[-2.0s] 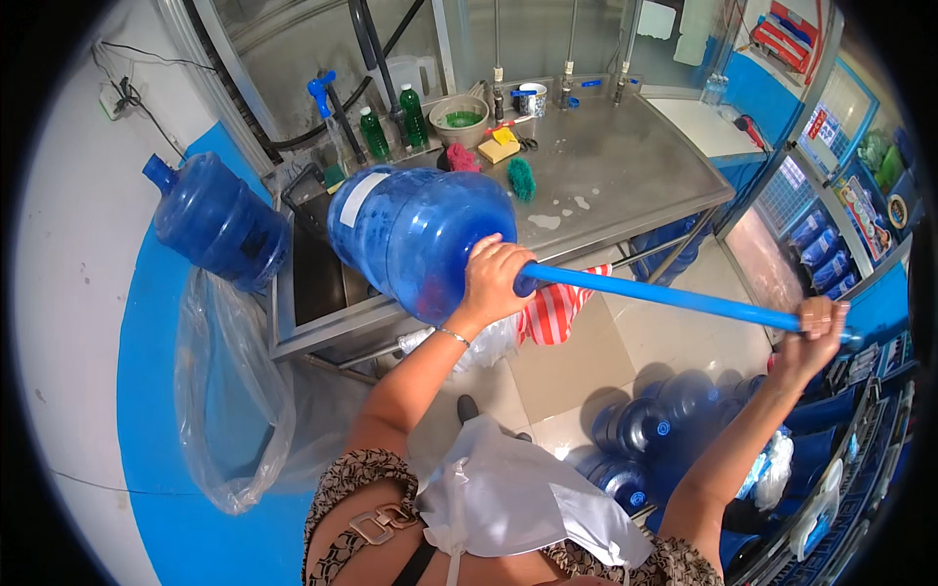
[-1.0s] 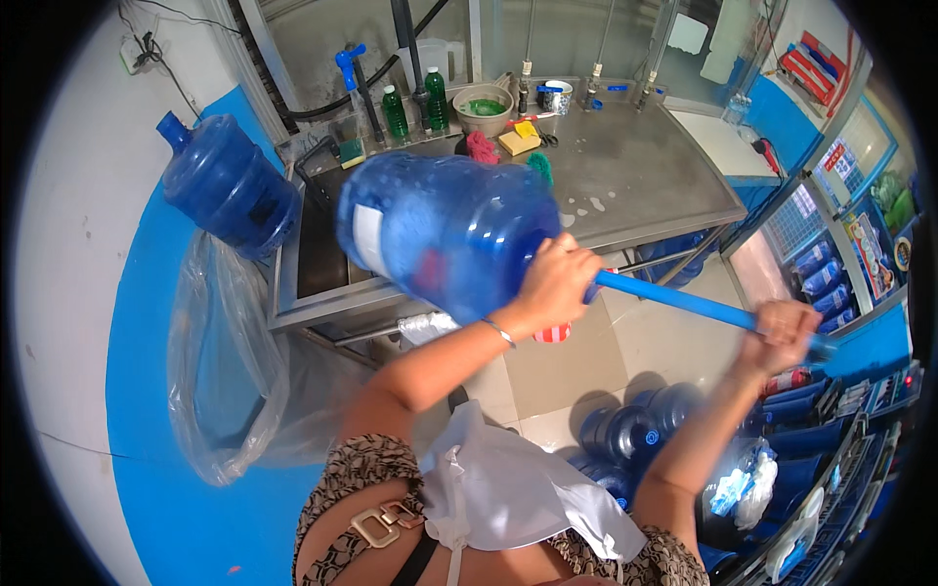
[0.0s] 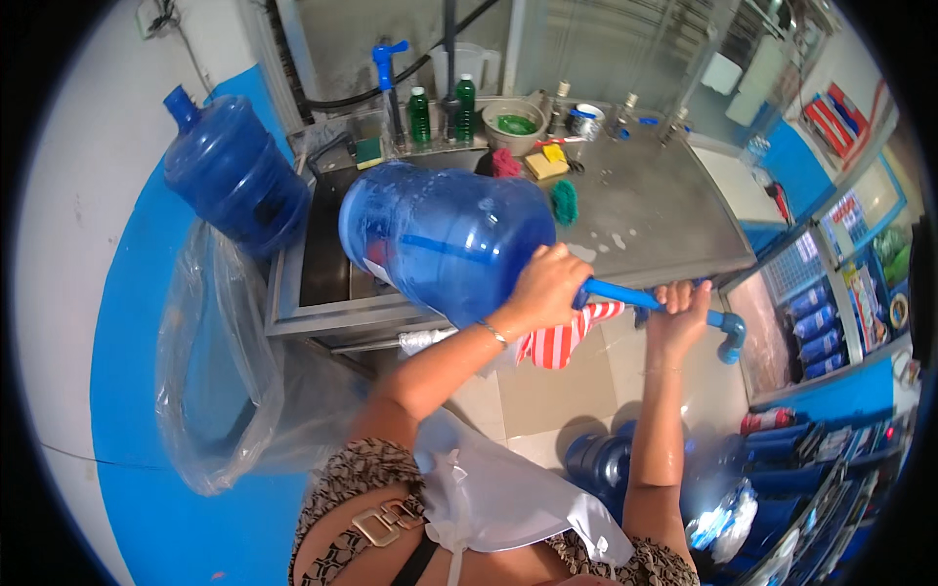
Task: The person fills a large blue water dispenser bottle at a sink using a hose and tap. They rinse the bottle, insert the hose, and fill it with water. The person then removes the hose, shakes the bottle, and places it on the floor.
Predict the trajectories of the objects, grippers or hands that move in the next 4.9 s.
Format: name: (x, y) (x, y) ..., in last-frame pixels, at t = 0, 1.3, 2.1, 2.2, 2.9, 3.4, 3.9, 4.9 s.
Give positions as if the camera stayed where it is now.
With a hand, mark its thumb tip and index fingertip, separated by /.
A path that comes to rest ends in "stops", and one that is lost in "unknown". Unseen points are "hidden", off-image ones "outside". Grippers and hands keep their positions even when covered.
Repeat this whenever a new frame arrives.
blue water bottle with white label: (447, 242) (398, 219) (397, 218) (399, 214) (396, 207) (410, 210) (406, 211) (400, 178)
long blue-handled bottle brush: (579, 284) (448, 95) (450, 96) (468, 81) (513, 137) (512, 98) (408, 101) (346, 167)
left hand: (577, 292)/(586, 275) (436, 200)/(443, 169) (451, 183)/(415, 166) (443, 180)/(409, 162) (431, 185)/(430, 166) (438, 174)/(425, 155) (440, 177)/(414, 163) (264, 144)/(280, 130)
right hand: (718, 278)/(706, 298) (397, 117)/(418, 137) (421, 74)/(428, 101) (441, 67)/(445, 94) (472, 123)/(471, 149) (458, 86)/(460, 112) (329, 154)/(328, 151) (533, 189)/(527, 193)

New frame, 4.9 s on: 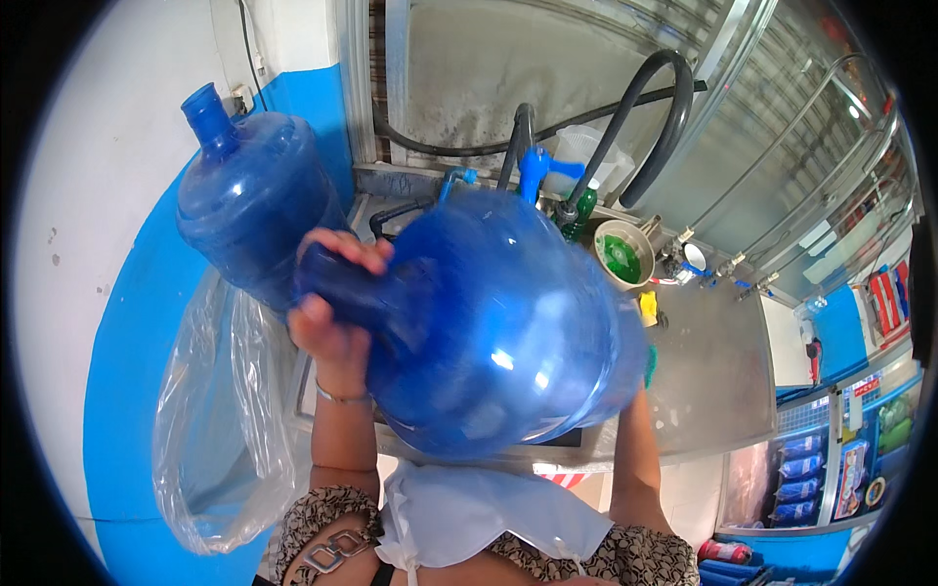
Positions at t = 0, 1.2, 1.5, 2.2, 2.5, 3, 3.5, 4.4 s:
blue water bottle with white label: (491, 322) (519, 308) (475, 322) (466, 337) (469, 338) (469, 337) (496, 323) (499, 315)
left hand: (324, 302)/(353, 260) (445, 324)/(452, 331) (445, 286)/(427, 263) (430, 327)/(412, 288) (431, 326)/(413, 288) (426, 323)/(409, 284) (475, 285)/(447, 260) (474, 261)/(453, 269)
right hand: (615, 339)/(605, 334) (581, 278)/(597, 269) (509, 303)/(531, 275) outside outside (306, 73)/(306, 40) (556, 313)/(570, 309) (572, 298)/(576, 288)

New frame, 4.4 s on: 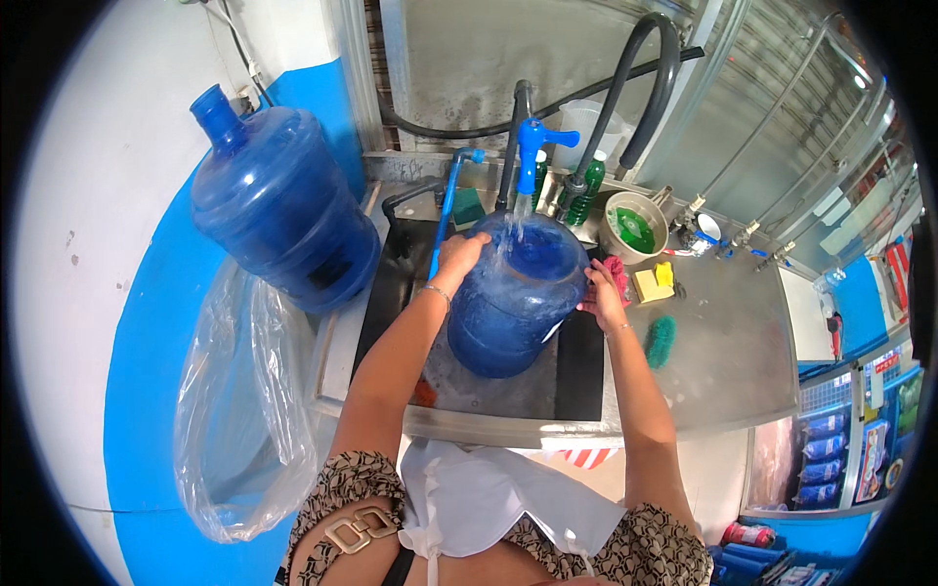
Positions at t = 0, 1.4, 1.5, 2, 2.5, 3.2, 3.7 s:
blue water bottle with white label: (516, 293) (468, 302) (465, 302) (470, 310) stops
left hand: (486, 238)/(467, 248) (435, 331)/(441, 305) (430, 331)/(437, 307) (460, 334)/(462, 327) (599, 479)/(631, 461) (702, 538)/(715, 535) (769, 503)/(770, 504)
right hand: (586, 270)/(590, 261) outside outside (405, 232)/(394, 210) (618, 484)/(637, 461) (700, 555)/(712, 545) (777, 537)/(789, 532)

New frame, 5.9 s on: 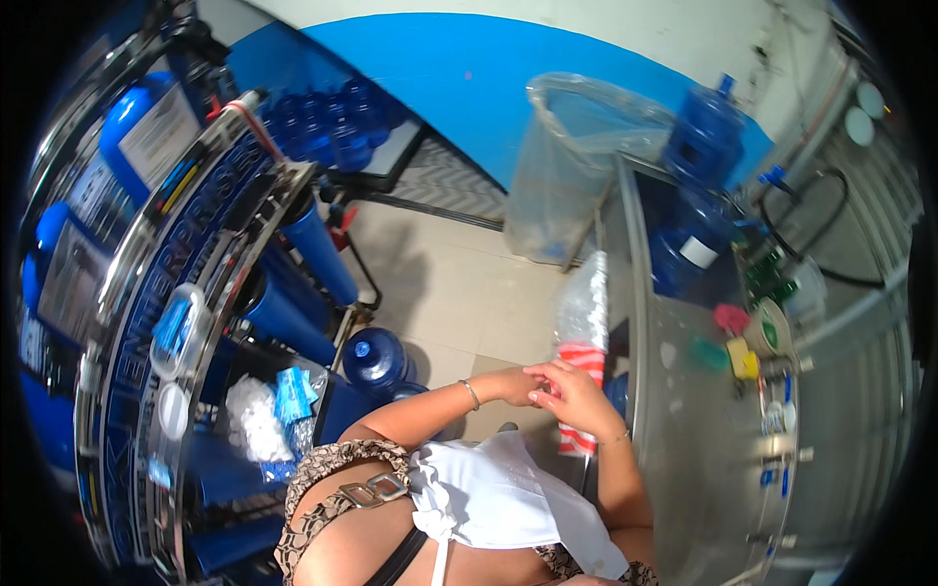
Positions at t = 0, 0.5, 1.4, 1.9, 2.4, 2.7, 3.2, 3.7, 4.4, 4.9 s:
left hand: (544, 407)/(554, 392) (404, 266)/(390, 266) (360, 240)/(349, 250) (357, 254)/(355, 262) (351, 257)/(351, 254) (348, 260)/(352, 255) (356, 261)/(358, 252) (413, 235)/(420, 230) (656, 210)/(661, 212) (709, 218)/(715, 219)
right hand: (532, 399)/(528, 373) (484, 299)/(469, 286) (413, 208)/(407, 210) (356, 231)/(356, 243) (358, 232)/(351, 248) (354, 238)/(353, 244) (354, 245)/(354, 237) (412, 227)/(408, 223) (765, 193)/(781, 186) (762, 143)/(766, 133)

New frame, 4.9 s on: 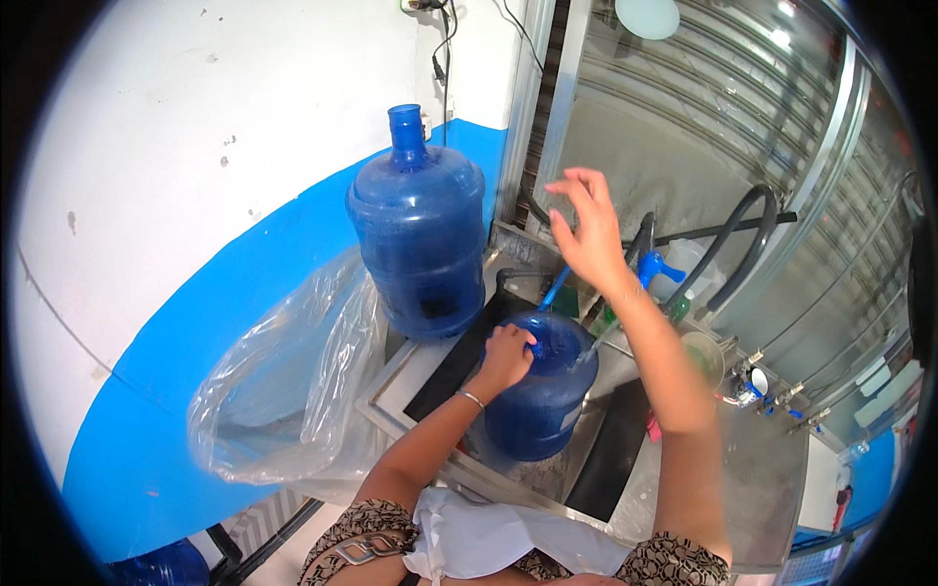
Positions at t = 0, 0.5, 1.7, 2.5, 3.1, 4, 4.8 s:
blue water bottle with white label: (536, 387) (521, 371) (553, 373) (575, 409) (541, 424) (530, 400) (527, 412)
black power plug with cord: (438, 69) (438, 69) hidden hidden hidden (437, 98) outside
left hand: (526, 354)/(531, 343) (508, 388)/(526, 369) (563, 364)/(557, 329) (570, 423)/(578, 420) (552, 428)/(571, 406) (531, 405)/(545, 381) (532, 425)/(553, 391)
right hand: (556, 212)/(553, 187) (455, 3)/(494, 1) (597, 373)/(625, 361) (549, 417)/(557, 423) (560, 404)/(560, 392) (448, 107)/(446, 105) outside

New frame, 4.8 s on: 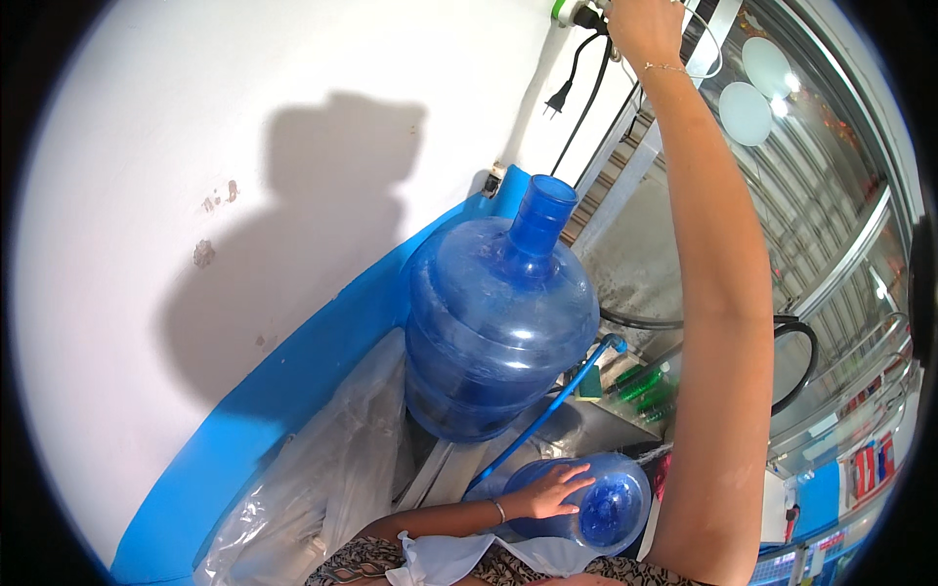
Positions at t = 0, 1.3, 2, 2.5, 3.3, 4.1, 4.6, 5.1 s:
blue water bottle with white label: (579, 505) (611, 481) (559, 502) (557, 458) (604, 499) (569, 473) (569, 490) (593, 489)
blue plastic tap: (730, 402) (730, 402) (730, 402) (715, 390) (721, 398) stops
left hand: (574, 511)/(593, 480) (630, 486)/(629, 465) (554, 475)/(548, 438) (549, 418)/(515, 393) (581, 496)/(585, 497) (541, 446)/(505, 437) (557, 481)/(522, 460) (573, 505)/(558, 488)
right hand: (608, 4)/(623, 9) (657, 473)/(655, 475) (634, 506)/(644, 496) (650, 466)/(681, 432) (623, 454)/(619, 447) (597, 495)/(623, 465) (600, 480)/(626, 440) (614, 445)/(622, 425)

